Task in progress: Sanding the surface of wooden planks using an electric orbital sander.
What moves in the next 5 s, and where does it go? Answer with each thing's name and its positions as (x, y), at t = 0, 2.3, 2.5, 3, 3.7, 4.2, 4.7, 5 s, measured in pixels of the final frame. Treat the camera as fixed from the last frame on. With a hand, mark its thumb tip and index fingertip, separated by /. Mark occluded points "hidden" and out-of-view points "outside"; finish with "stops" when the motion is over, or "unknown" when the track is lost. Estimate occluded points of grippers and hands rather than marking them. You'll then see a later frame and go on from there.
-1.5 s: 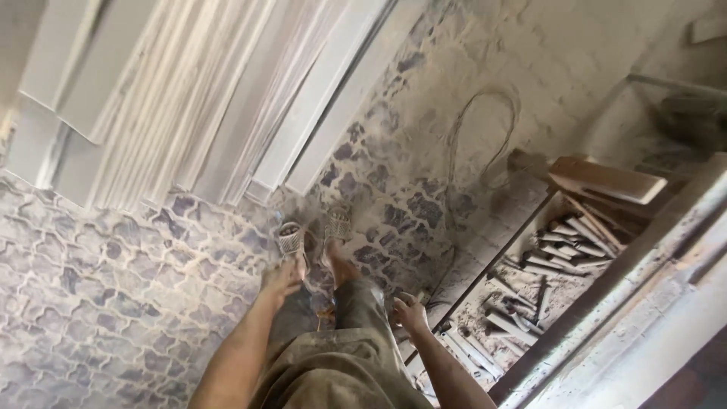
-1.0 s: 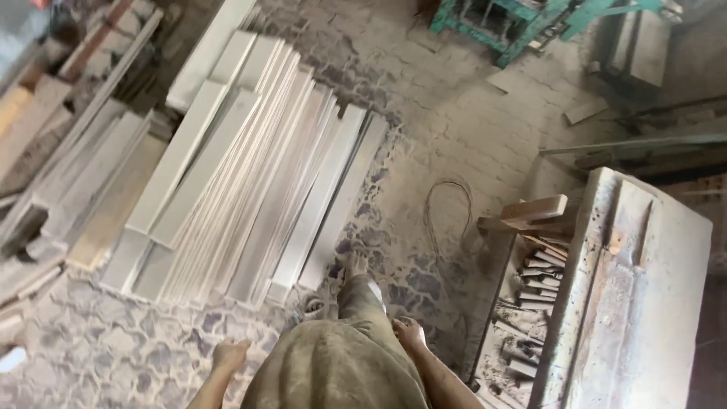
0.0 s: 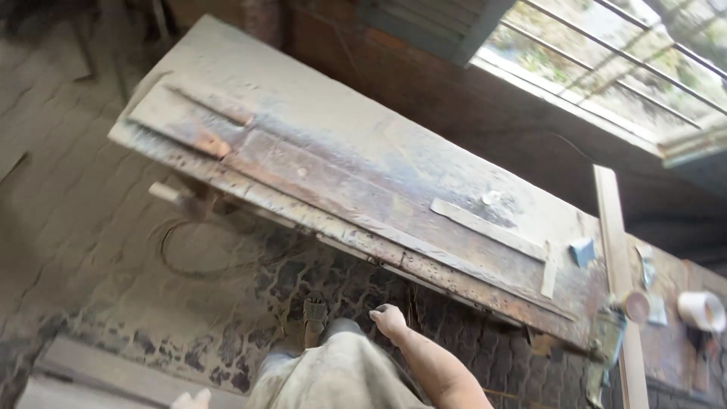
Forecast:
long pale wooden plank: (620, 290) (703, 365) (662, 299) (368, 227) (367, 220) (379, 231) (371, 222) (393, 230)
left hand: (206, 365)/(185, 375) (403, 290)/(393, 285) (482, 267)/(476, 265) (315, 176)/(319, 171) (342, 223)/(332, 230) (321, 171)/(305, 167) (323, 182)/(305, 174) (397, 232)/(376, 211)
right hand: (373, 317)/(376, 319) outside (646, 400)/(706, 403) (442, 282)/(459, 238) (442, 287)/(463, 264) (450, 291)/(467, 269) (446, 286)/(463, 264) (454, 313)/(468, 294)

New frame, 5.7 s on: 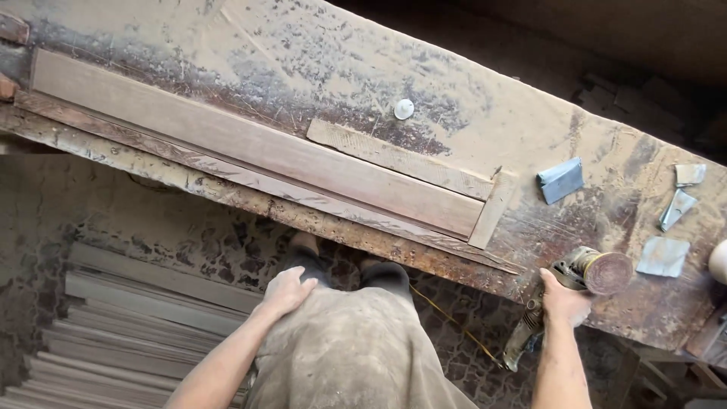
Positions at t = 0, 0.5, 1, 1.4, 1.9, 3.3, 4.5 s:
electric sander with yellow disc: (562, 293) (383, 242) (239, 218) (269, 222) (420, 252) (352, 219) (155, 205)
left hand: (316, 282)/(303, 271) (356, 334)/(368, 286) (225, 281)/(231, 278) (245, 283)/(246, 279) (361, 289)/(353, 293) (301, 271)/(298, 274) (155, 271)/(168, 288)
right hand: (540, 273)/(581, 289) (354, 258)/(387, 214) (217, 244)/(230, 222) (253, 247)/(260, 223) (397, 262)/(393, 245) (329, 239)/(337, 217) (139, 232)/(155, 212)

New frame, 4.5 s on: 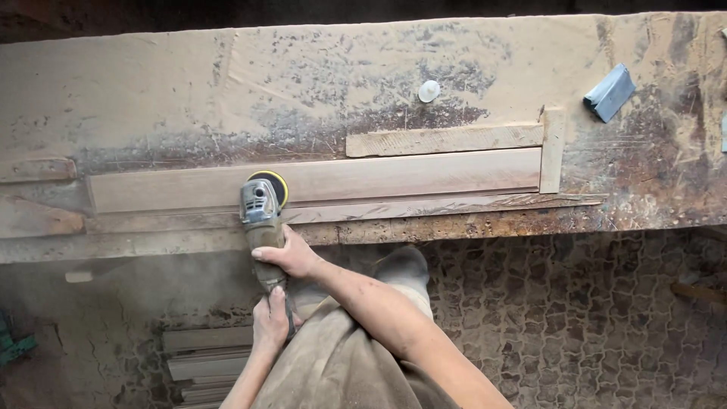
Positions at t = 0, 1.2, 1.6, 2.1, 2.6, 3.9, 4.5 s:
electric sander with yellow disc: (265, 227) (468, 203) (504, 208) (322, 220) (396, 212) (168, 221) (219, 216)
left hand: (276, 291)/(288, 305) (452, 259)/(439, 268) (492, 259)/(462, 267) (321, 288)/(320, 292) (386, 276)/(379, 287) (176, 275)/(198, 289) (227, 272)/(232, 292)
right hand: (259, 255)/(263, 236) (454, 219)/(459, 204) (491, 220)/(483, 209) (307, 249)/(312, 229) (376, 233)/(380, 218) (156, 242)/(168, 228) (205, 237)/(214, 222)

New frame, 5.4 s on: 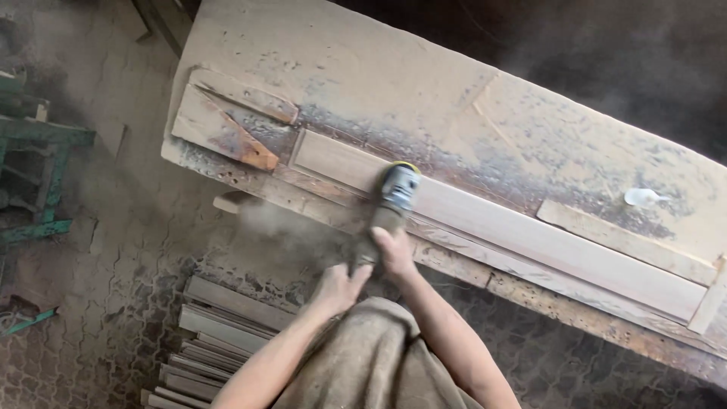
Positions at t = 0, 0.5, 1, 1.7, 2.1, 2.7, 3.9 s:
electric sander with yellow disc: (387, 214) (288, 192) (462, 253) (283, 194) (380, 227) (422, 236) (588, 301)
left hand: (374, 269)/(356, 285) (287, 253)/(291, 280) (428, 297)/(404, 302) (291, 251)/(301, 277) (355, 288)/(353, 300) (390, 291)/(372, 296) (571, 356)/(532, 349)
right hand: (374, 232)/(376, 221) (273, 216)/(284, 204) (443, 271)/(446, 262) (271, 220)/(278, 207) (368, 252)/(372, 232) (403, 257)/(400, 248) (557, 308)/(553, 295)

